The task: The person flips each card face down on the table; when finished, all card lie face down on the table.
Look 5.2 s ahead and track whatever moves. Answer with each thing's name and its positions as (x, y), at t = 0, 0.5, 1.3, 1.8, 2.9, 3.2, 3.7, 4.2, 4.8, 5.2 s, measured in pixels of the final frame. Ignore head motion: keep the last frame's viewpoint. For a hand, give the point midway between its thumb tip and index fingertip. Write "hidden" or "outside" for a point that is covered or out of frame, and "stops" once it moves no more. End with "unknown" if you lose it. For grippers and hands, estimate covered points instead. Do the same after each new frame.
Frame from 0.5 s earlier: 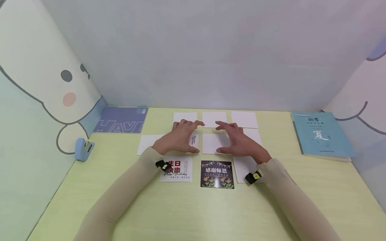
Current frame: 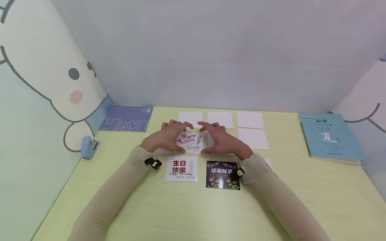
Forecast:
white card with cursive Happy Birthday: (189, 141) (188, 140) (189, 135) (189, 127) (188, 140) stops
left hand: (189, 141) (184, 139) (191, 136) (194, 126) (186, 140) (184, 143) (182, 169) (184, 170) (192, 169) (190, 166)
right hand: (200, 138) (198, 139) (196, 134) (196, 131) (195, 141) (195, 146) (194, 163) (193, 170) (196, 166) (194, 168)

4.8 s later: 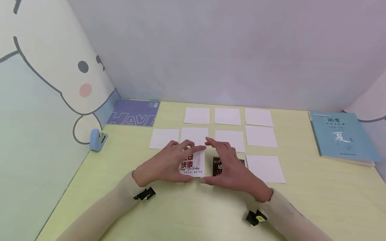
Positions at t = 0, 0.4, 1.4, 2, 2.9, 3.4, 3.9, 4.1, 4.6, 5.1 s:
dark floral thank-you card: (229, 172) (229, 172) (229, 172) (229, 172) (229, 171) (230, 170) (229, 162) (226, 155) (228, 155) (229, 159)
left hand: (199, 165) (197, 162) (187, 166) (184, 168) (223, 174) (225, 172) (231, 164) (232, 157) (228, 156) (222, 157)
right hand: (203, 162) (201, 165) (199, 168) (213, 170) (232, 172) (235, 170) (239, 162) (241, 157) (237, 158) (241, 164)

